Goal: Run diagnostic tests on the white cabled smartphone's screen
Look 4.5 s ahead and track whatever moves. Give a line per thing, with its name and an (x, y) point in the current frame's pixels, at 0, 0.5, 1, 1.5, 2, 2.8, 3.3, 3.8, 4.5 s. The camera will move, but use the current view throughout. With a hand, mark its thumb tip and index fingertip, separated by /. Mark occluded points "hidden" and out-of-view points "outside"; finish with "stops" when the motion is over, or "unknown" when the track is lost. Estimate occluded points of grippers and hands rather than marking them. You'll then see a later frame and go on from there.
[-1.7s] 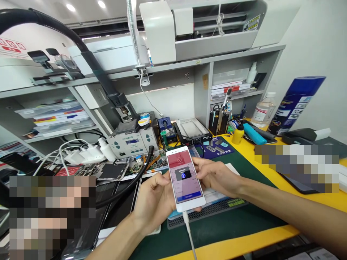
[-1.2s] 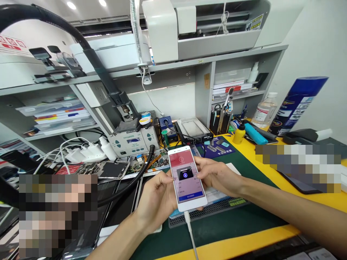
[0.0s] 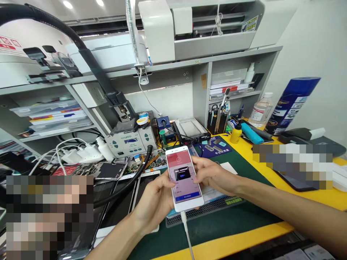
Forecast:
left hand: (177, 183)/(184, 159) (177, 188)/(185, 162) (177, 188)/(185, 165) (178, 190)/(186, 169) (179, 187)/(185, 164) (179, 188)/(183, 162) (180, 183)/(183, 161) (181, 180)/(183, 162) (180, 178)/(184, 163)
right hand: (195, 182)/(178, 164) (196, 183)/(178, 164) (196, 182)/(179, 164) (195, 179)/(178, 162) (193, 178)/(178, 163) (188, 168)/(178, 165) (187, 170)/(178, 165) (187, 173)/(179, 166) (186, 174)/(179, 166)

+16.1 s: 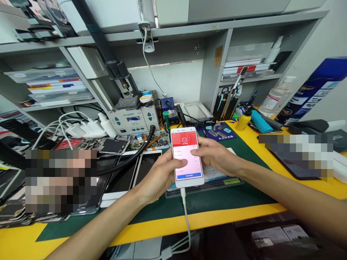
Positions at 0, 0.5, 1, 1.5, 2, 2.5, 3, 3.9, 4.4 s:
white smartphone with charging cable: (187, 157) (187, 157) (187, 157) (187, 154) (192, 148) (189, 151) (186, 156) stops
left hand: (188, 160)/(190, 143) (187, 160)/(188, 144) (183, 165)/(189, 144) (174, 160)/(190, 141) (176, 155)/(194, 140) (176, 160)/(194, 142) (182, 161)/(193, 148) (176, 154)/(194, 146) (176, 148)/(194, 140)
right hand: (190, 152)/(180, 144) (190, 151)/(181, 143) (192, 151)/(182, 143) (200, 156)/(186, 143) (205, 151)/(192, 140) (203, 153)/(186, 141) (196, 158)/(181, 140) (191, 158)/(180, 140) (192, 149)/(180, 139)

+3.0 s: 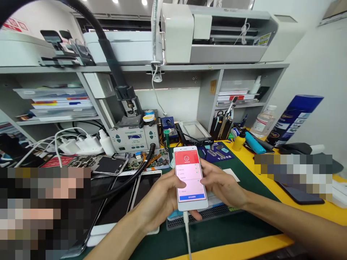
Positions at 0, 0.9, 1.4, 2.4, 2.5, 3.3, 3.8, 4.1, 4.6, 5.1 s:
left hand: (186, 184)/(196, 169) (181, 176)/(198, 167) (180, 169)/(197, 161) (184, 184)/(195, 166) (185, 189)/(195, 167) (185, 188)/(195, 171) (186, 187)/(194, 167) (188, 186)/(195, 168) (186, 187)/(192, 160) (190, 187)/(197, 167)
right hand: (200, 181)/(184, 161) (196, 180)/(183, 160) (197, 171)/(184, 160) (199, 169)/(185, 162) (200, 170)/(186, 162) (198, 168)/(187, 165) stops

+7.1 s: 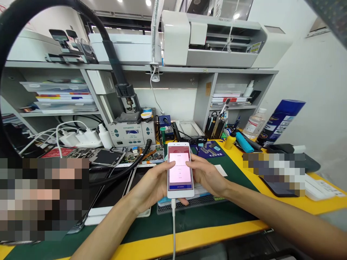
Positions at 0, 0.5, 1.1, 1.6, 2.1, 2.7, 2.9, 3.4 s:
right hand: (185, 162)/(175, 153) (187, 160)/(175, 153) (183, 169)/(174, 156) (184, 167)/(175, 154) (184, 168)/(175, 156) (184, 164)/(176, 155) stops

